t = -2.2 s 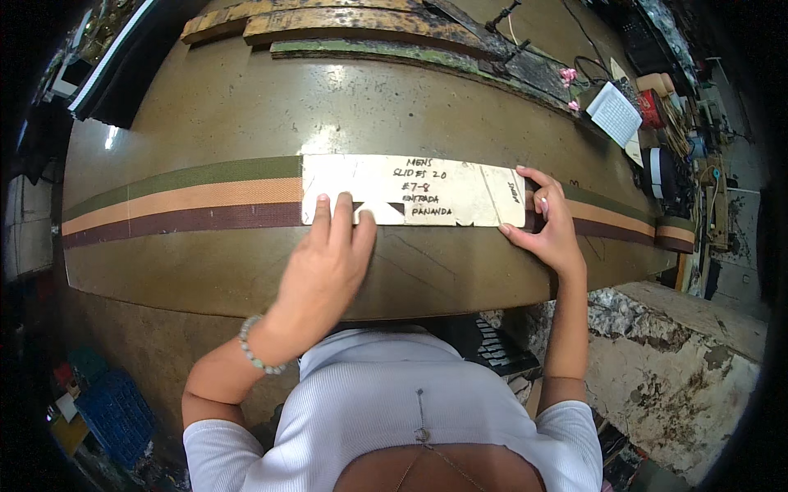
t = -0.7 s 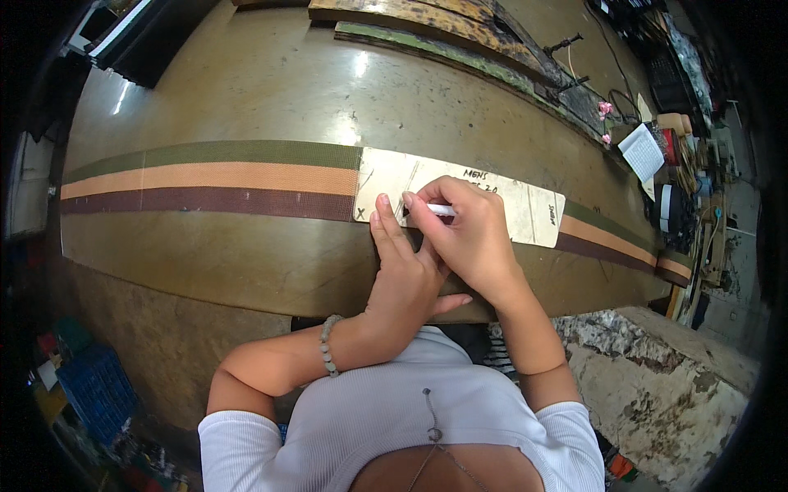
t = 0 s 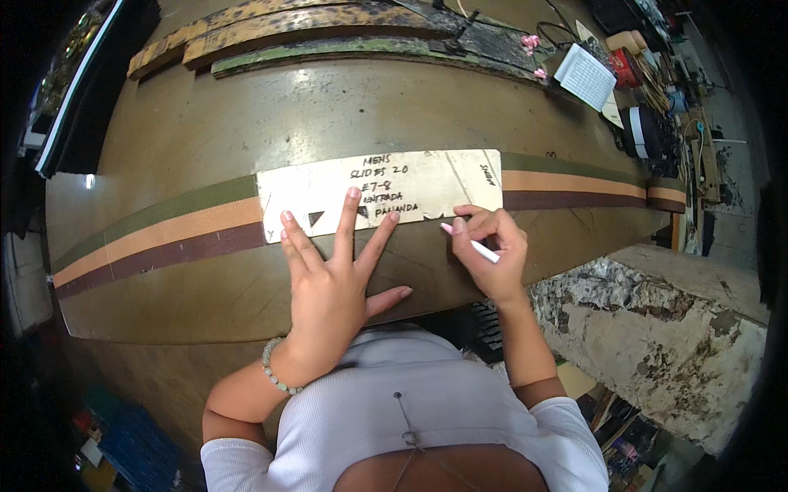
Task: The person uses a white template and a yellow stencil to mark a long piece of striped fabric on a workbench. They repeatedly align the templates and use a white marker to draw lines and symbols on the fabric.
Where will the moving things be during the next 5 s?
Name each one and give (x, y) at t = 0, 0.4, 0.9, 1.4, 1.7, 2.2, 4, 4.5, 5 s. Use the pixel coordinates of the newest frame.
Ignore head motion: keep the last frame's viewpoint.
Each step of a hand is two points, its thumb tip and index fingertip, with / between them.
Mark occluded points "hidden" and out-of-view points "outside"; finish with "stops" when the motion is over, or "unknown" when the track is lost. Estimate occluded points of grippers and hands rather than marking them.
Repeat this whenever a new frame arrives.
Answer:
white and yellow card template: (382, 189) (382, 191) (384, 189) (376, 185) (384, 184) (384, 185) (517, 199) (548, 198) (452, 376)
white marker with pink tip: (473, 245) (459, 241) (471, 233) (460, 221) (507, 167) (579, 243) (539, 216) (571, 240) (518, 330)
left hand: (400, 290)/(392, 215) (394, 292)/(388, 216) (394, 286)/(381, 207) (440, 224)/(465, 181) (446, 219)/(472, 183) (446, 218)/(473, 178) unknown
right hand: (451, 222)/(468, 239) (440, 220)/(457, 237) (451, 214)/(470, 231) (452, 204)/(469, 211) (494, 148)/(506, 160) (576, 213)/(555, 210) (506, 221)/(539, 211) (529, 222)/(567, 229) (486, 400)/(487, 339)

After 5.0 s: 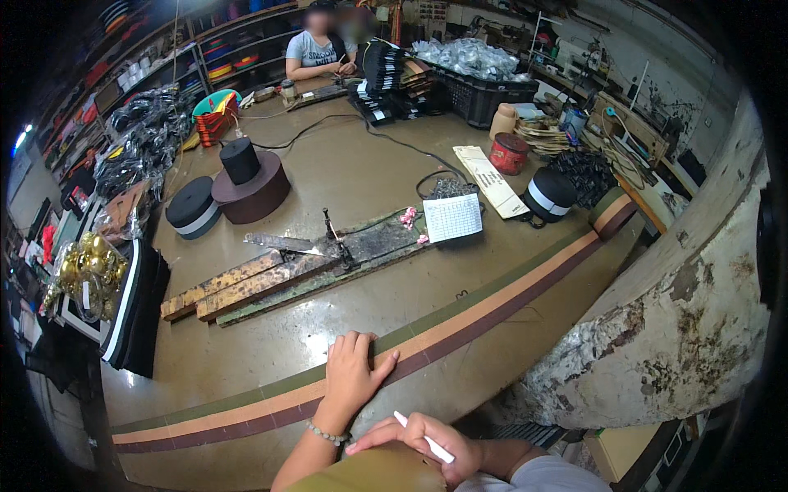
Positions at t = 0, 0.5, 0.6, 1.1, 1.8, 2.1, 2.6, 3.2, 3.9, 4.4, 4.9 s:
white and yellow card template: (376, 474) (382, 475) (387, 475) (482, 429) (358, 369) (350, 371) (355, 370) (353, 370) (353, 371) (353, 371) (361, 371)
white marker with pink tip: (425, 438) (431, 440) (436, 437) (487, 395) (379, 355) (414, 340) (445, 325) (411, 398) (369, 412) (360, 416) (406, 376)
left hand: (393, 357)/(373, 341) (385, 349)/(370, 343) (382, 347)/(368, 344) (319, 364)/(311, 366) (283, 408)/(267, 382) (307, 417)/(296, 385) (304, 418)/(298, 392) (323, 400)/(309, 387) (330, 402)/(328, 370) (329, 404)/(328, 371) (352, 387)/(342, 369)
right hand: (409, 488)/(403, 449) outside/(375, 438) outside/(379, 445) (488, 445)/(479, 408) (370, 396)/(378, 363) (401, 378)/(411, 347) (430, 361)/(442, 332) (386, 387)/(382, 377) (356, 407)/(362, 405) (348, 412)/(352, 407) (395, 377)/(397, 370)

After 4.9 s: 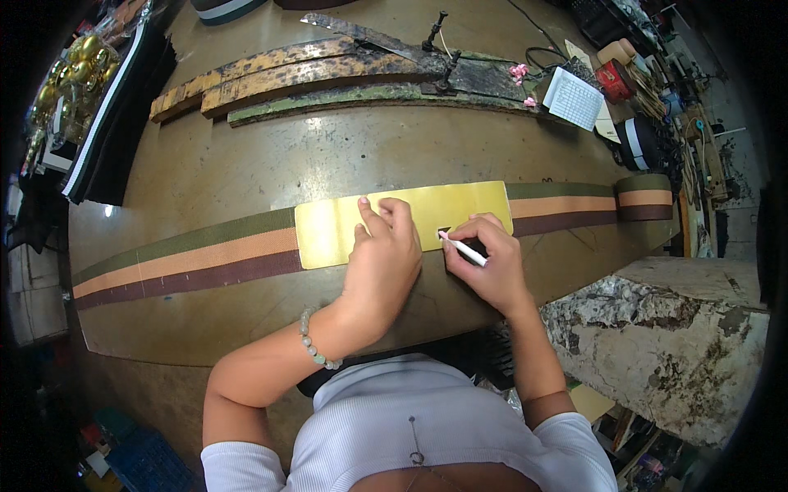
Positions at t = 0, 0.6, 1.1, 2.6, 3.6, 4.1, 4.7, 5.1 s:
white and yellow card template: (406, 223) (402, 222) (404, 223) (410, 212) (371, 163) (358, 157) stops
white marker with pink tip: (464, 248) (510, 241) (529, 214) (573, 253) (547, 247) stops
left hand: (388, 240)/(382, 213) (426, 238)/(428, 210) (439, 235)/(466, 202) (438, 254)/(454, 194) (403, 172)/(425, 149) (596, 368)/(619, 330) unknown
right hand: (449, 245)/(456, 238) (490, 232)/(503, 235) (507, 203)/(518, 211) (583, 236)/(561, 226) (537, 229)/(530, 228) stops

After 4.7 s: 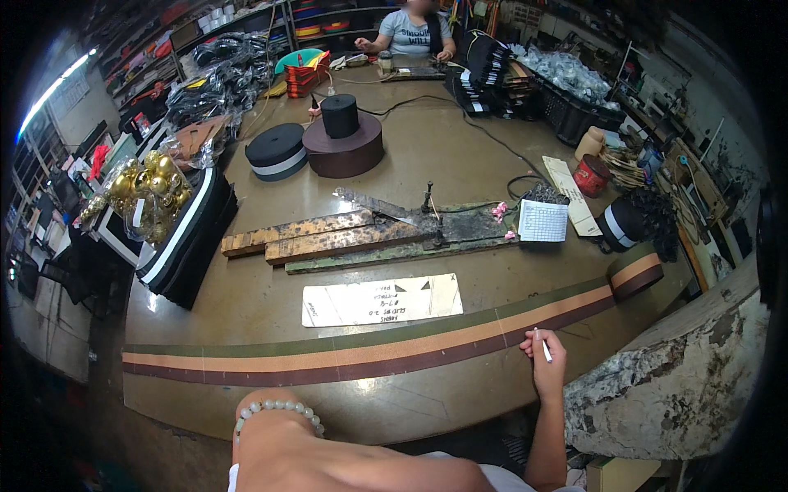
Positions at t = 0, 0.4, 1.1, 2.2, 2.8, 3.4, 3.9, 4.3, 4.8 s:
white marker with pink tip: (544, 347) (544, 347) (542, 329) (542, 266) (627, 256) (562, 286) (580, 270) (577, 276) (478, 325)
green, tan and brown striped fabric strip: (406, 348) (406, 348) (401, 353) (429, 345) (405, 368) (395, 373) (374, 366) (417, 370) (374, 387)
right hand: (536, 334)/(526, 336) (535, 334)/(526, 336) (556, 319)/(528, 320) (517, 295)/(524, 266) (595, 258)/(605, 259) (528, 298)/(556, 306) (553, 276)/(576, 284) (569, 271)/(570, 291) (454, 357)/(478, 342)

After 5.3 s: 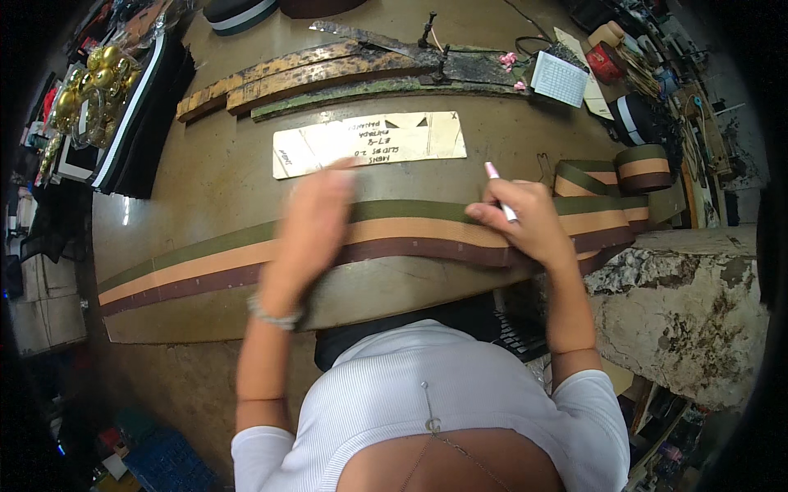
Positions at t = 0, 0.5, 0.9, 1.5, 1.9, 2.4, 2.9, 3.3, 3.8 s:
white marker with pink tip: (500, 192) (473, 196) (486, 220) (440, 199) (487, 206) (514, 177) (522, 157) (597, 157) (625, 155)
green, tan and brown striped fabric strip: (394, 228) (375, 236) (353, 267) (415, 247) (374, 253) (367, 229) (459, 209) (448, 208) (395, 221)
left hand: (322, 185)/(337, 176) (270, 182)/(265, 208) (166, 230)/(169, 238) (389, 177)/(400, 180) (206, 208)/(208, 219) (144, 225)/(147, 231) (454, 178)/(433, 194) (325, 205)/(307, 223) (191, 248)/(181, 249)
right hand: (463, 214)/(488, 208) (435, 234)/(471, 209) (449, 270)/(484, 231) (413, 205)/(438, 213) (454, 210)/(481, 223) (485, 173)/(509, 191) (505, 151)/(510, 155) (582, 158)/(592, 136) (606, 152)/(609, 138)

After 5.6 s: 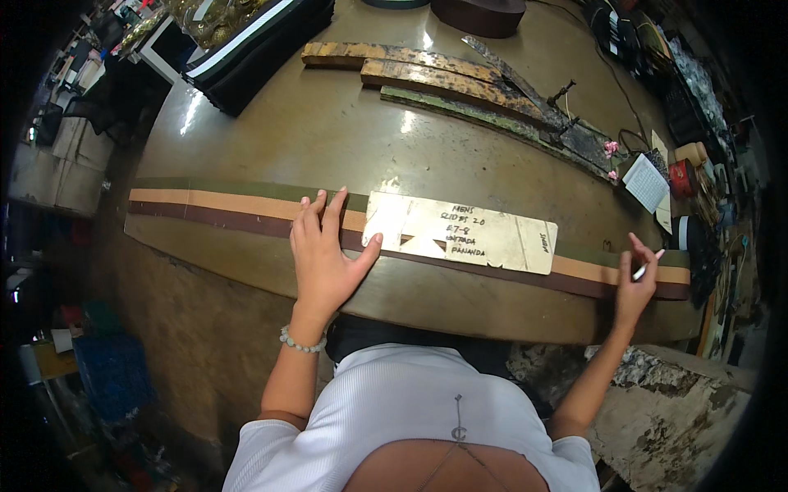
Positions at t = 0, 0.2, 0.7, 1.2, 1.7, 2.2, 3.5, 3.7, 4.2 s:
white and yellow card template: (463, 234) (470, 235) (441, 238) (442, 236) (439, 239) (436, 241) (443, 239) stops
white marker with pink tip: (648, 264) (563, 258) (547, 265) (547, 264) (544, 269) (544, 268) (470, 236) (413, 257) (398, 263)
left hand: (373, 237)/(340, 192) (384, 239)/(348, 190) (350, 257)/(353, 232) (347, 251)/(351, 231) (348, 250)/(348, 236) (420, 309)/(438, 262) (443, 326)/(450, 265) (442, 324)/(427, 258) (436, 321)/(419, 261)
right hand: (607, 251)/(623, 236) (531, 285)/(547, 246) (519, 286)/(521, 258) (519, 287)/(520, 259) (513, 285)/(518, 259) (511, 285)/(520, 257) (441, 233)/(439, 234) (401, 256)/(408, 247) (386, 261)/(395, 252)

